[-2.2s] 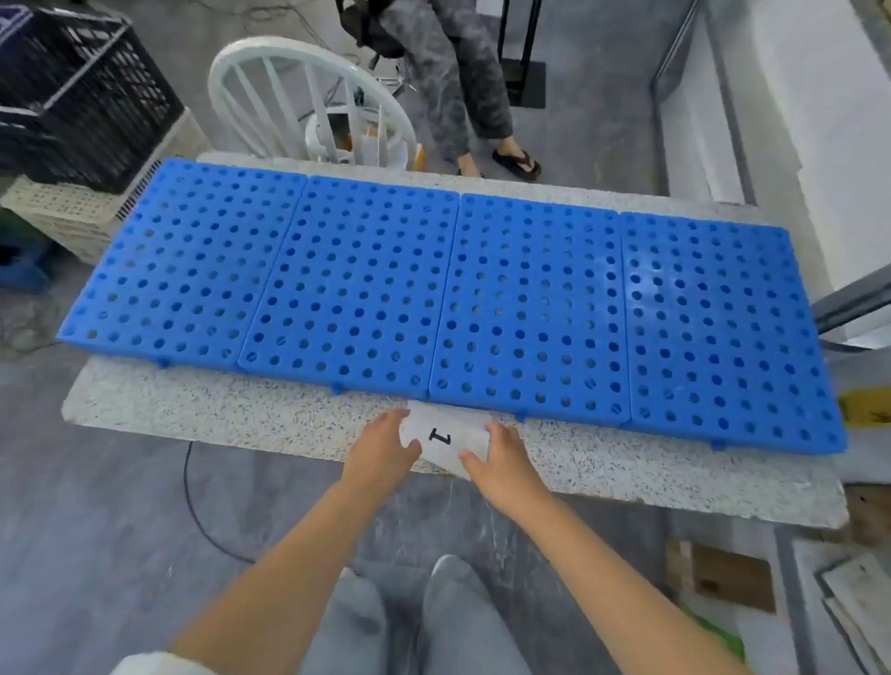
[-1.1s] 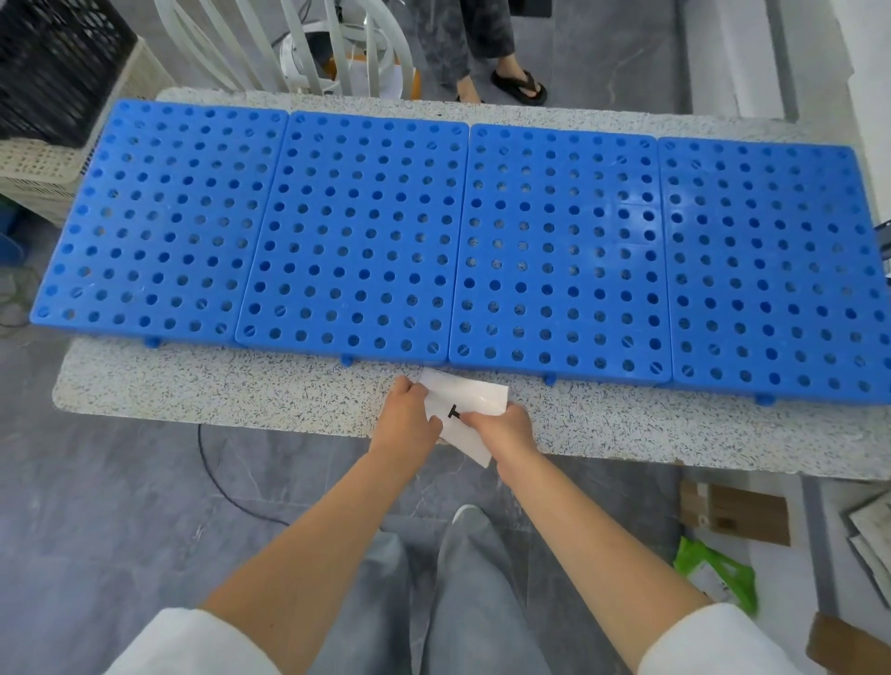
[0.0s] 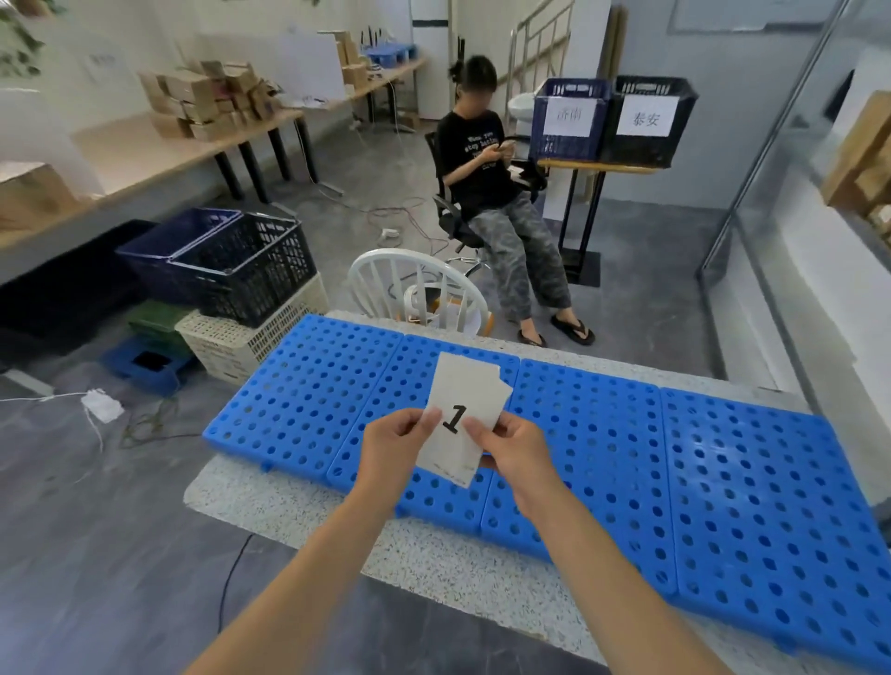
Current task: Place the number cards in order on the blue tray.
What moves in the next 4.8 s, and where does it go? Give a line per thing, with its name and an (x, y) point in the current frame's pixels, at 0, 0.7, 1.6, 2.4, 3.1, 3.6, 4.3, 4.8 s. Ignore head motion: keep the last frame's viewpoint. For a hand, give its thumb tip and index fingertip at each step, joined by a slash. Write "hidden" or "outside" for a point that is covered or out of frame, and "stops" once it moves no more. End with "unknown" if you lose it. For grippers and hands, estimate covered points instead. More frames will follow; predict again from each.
white number card 1: (455, 419) (345, 358) (288, 428) stops
white number card 2: hidden (376, 363) (324, 377) (341, 386) (402, 413) (425, 471) stops
white number card 3: hidden hidden hidden hidden (421, 396) (484, 432) (491, 431) (496, 426)
white number card 4: hidden hidden hidden hidden hidden hidden (534, 422) (556, 445)
left hand: (439, 406)/(442, 421) (317, 346)/(324, 352) (266, 413)/(265, 419) (312, 376)/(321, 379) (384, 407)/(376, 413) (411, 461)/(400, 464) (474, 414)/(471, 430) (496, 418)/(477, 432)
right hand: (467, 419)/(466, 414) (376, 360)/(376, 358) (321, 370)/(320, 369) (339, 378)/(340, 375) (445, 397)/(446, 391) (504, 431)/(503, 426) (506, 425)/(512, 424) (568, 431)/(560, 442)

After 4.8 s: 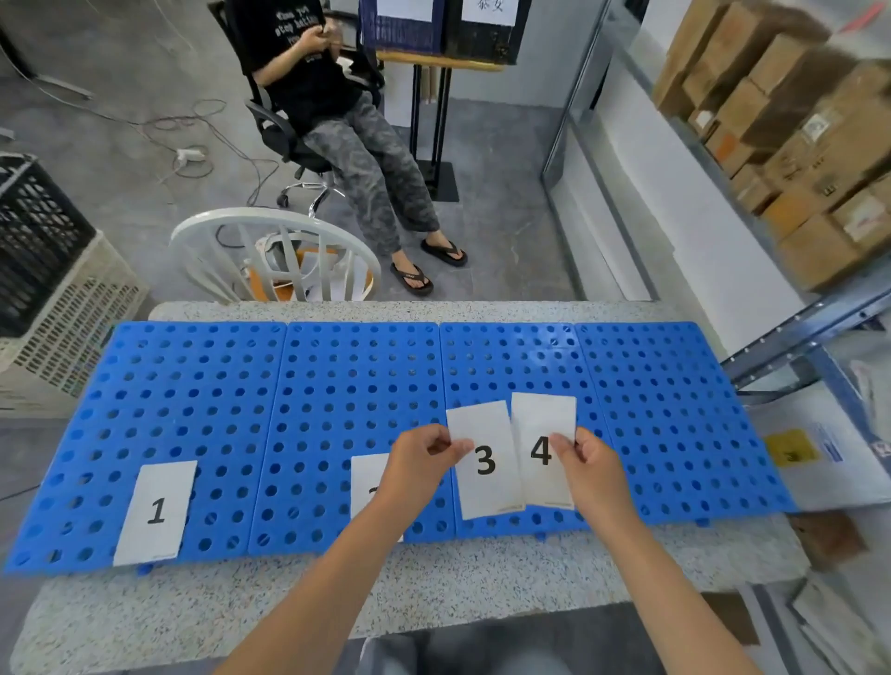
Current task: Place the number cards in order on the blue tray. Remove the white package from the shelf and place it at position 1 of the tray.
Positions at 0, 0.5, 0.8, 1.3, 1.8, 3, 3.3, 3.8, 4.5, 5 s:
white number card 3: (484, 459) (549, 476) (551, 491) (559, 477) stops
white number card 4: (543, 450) (687, 435) (729, 447) (748, 459) (717, 479) (726, 460) stops
left hand: (470, 438)/(453, 461) (547, 457)/(541, 470) (549, 476)/(544, 489) (580, 443)/(563, 425) (673, 441)/(651, 411) outside outside outside outside outside
right hand: (554, 433)/(545, 444) (684, 419)/(677, 418) (720, 432)/(715, 440) (735, 447)/(731, 453) (713, 461)/(718, 464) outside outside outside outside outside

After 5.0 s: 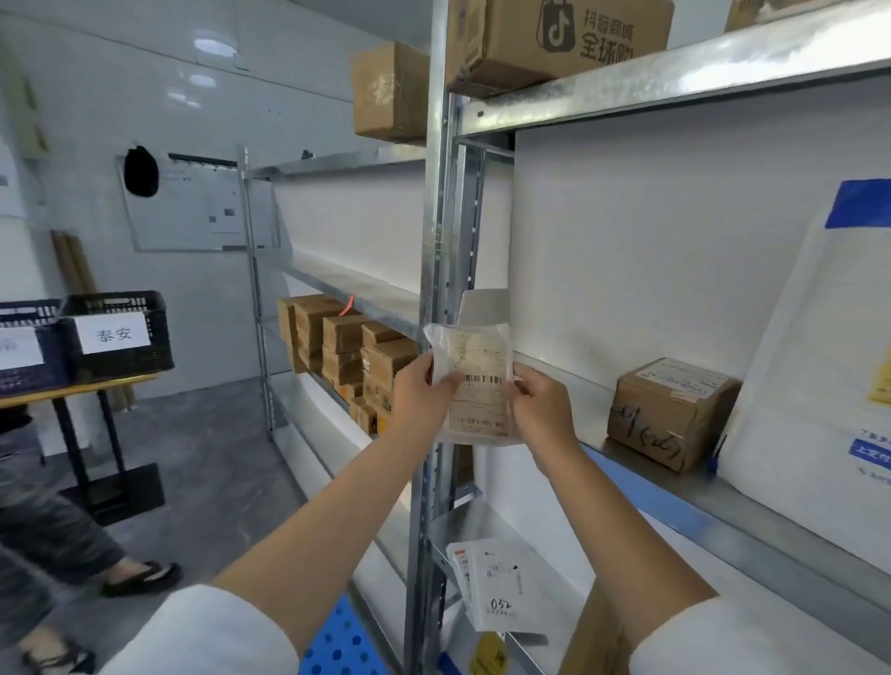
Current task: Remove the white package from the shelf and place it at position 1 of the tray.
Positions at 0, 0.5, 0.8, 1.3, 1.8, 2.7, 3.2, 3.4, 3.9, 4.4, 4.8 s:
white package with yellowish label: (476, 383) (145, 627) outside hidden hidden hidden hidden outside outside outside hidden
left hand: (454, 370)/(453, 359) (98, 649)/(44, 593) outside unknown
right hand: (513, 381)/(497, 371) (202, 597)/(227, 529) outside unknown

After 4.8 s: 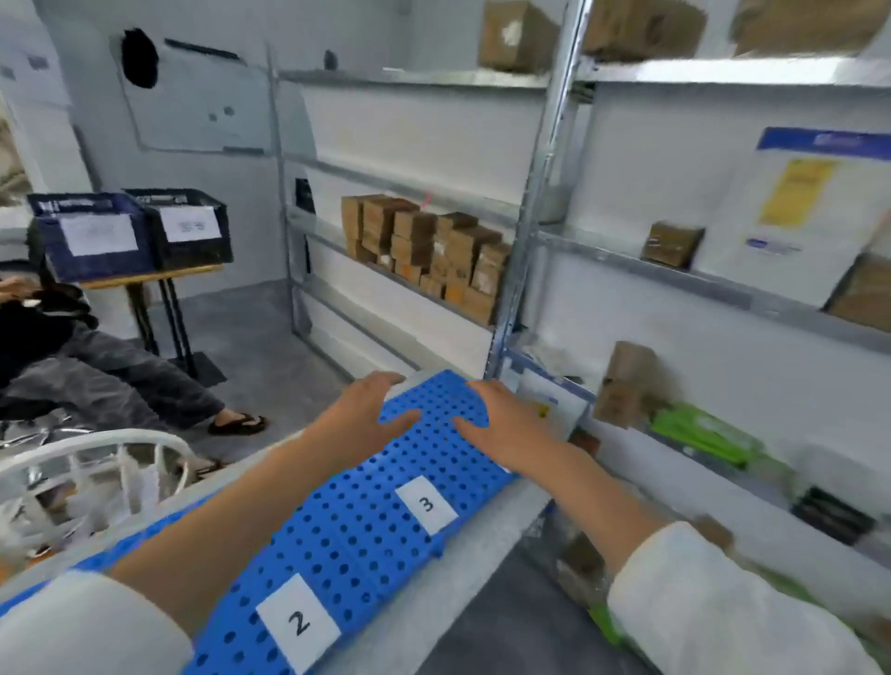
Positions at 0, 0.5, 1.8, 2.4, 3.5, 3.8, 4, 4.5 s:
white package marked 032: (553, 362) (553, 362) (553, 362) (553, 362) (556, 358) (546, 361) (544, 362) (544, 325)
left hand: (421, 410)/(404, 371) (748, 419)/(723, 370) (792, 382)/(779, 359) (712, 338)/(686, 328) (543, 349)/(529, 353) (535, 357)/(521, 357) (534, 357)/(524, 357) (528, 321)/(526, 314)
right hand: (450, 414)/(465, 374) (787, 444)/(800, 407) (800, 398)/(819, 383) (708, 353)/(715, 340) (557, 353)/(566, 352) (551, 359)/(561, 359) (554, 358)/(560, 358) (553, 324)/(553, 319)

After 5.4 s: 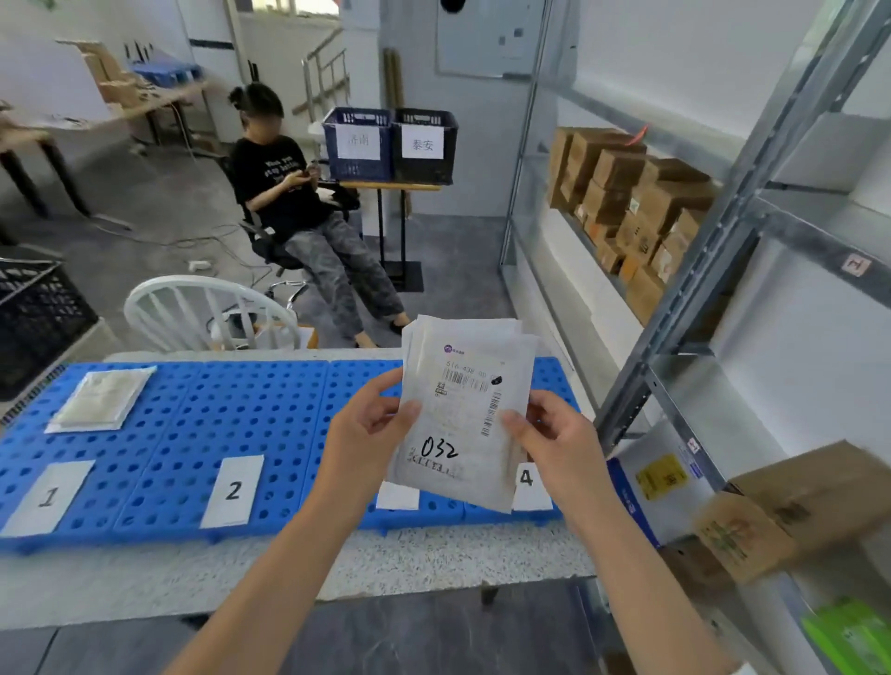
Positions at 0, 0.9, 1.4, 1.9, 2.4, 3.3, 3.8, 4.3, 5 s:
white package marked 032: (461, 412) outside outside (45, 355) (87, 368) (124, 404) (125, 405) (125, 405) hidden
left hand: (417, 400)/(411, 368) outside outside outside (23, 348)/(30, 337) (65, 384)/(74, 377) (35, 345)/(50, 343) outside/(32, 265) unknown
right hand: (505, 411)/(504, 397) outside outside/(27, 334) (52, 332)/(71, 315) (90, 345)/(99, 336) (116, 385)/(134, 381) (84, 345)/(118, 337) (43, 305)/(107, 277) unknown

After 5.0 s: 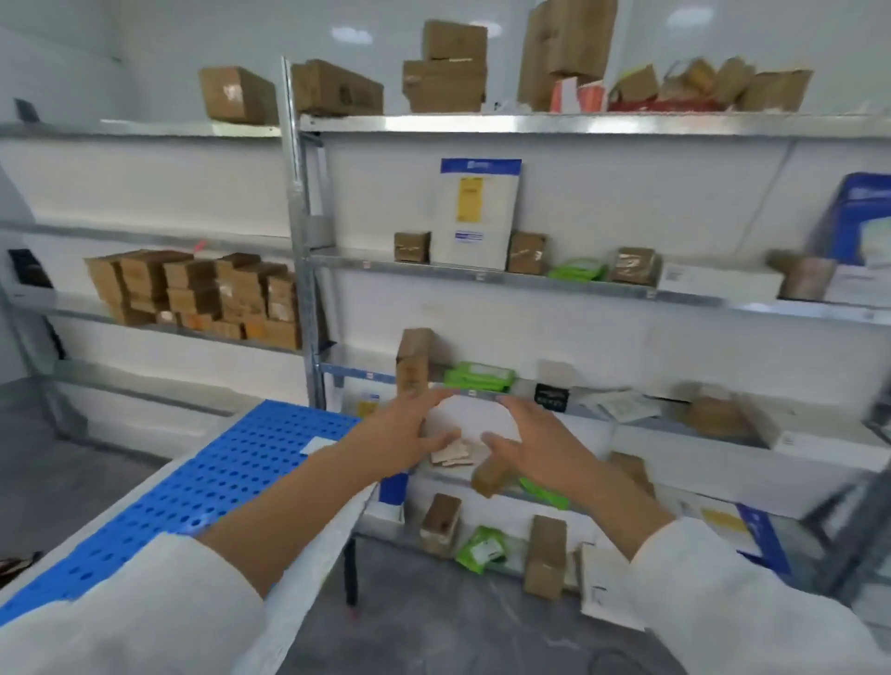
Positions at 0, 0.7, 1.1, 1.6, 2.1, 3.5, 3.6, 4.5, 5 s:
white package with barcode label 0501C: (621, 405) (621, 405) (621, 405) (621, 405) (625, 403) (625, 419) (626, 413) (480, 384) (314, 448)
left hand: (460, 427)/(460, 384) (567, 397)/(567, 370) (565, 369)/(567, 352) (612, 358)/(611, 346) (630, 373)/(625, 367) (613, 386)/(615, 382) (614, 380)/(616, 376) (472, 362)/(470, 356) (304, 437)/(299, 429)
right hand: (482, 432)/(495, 395) (586, 399)/(603, 383) (583, 386)/(598, 375) (621, 370)/(638, 362) (655, 379)/(663, 372) (640, 395)/(653, 388) (643, 392)/(655, 379) (505, 362)/(506, 339) (346, 414)/(340, 385)

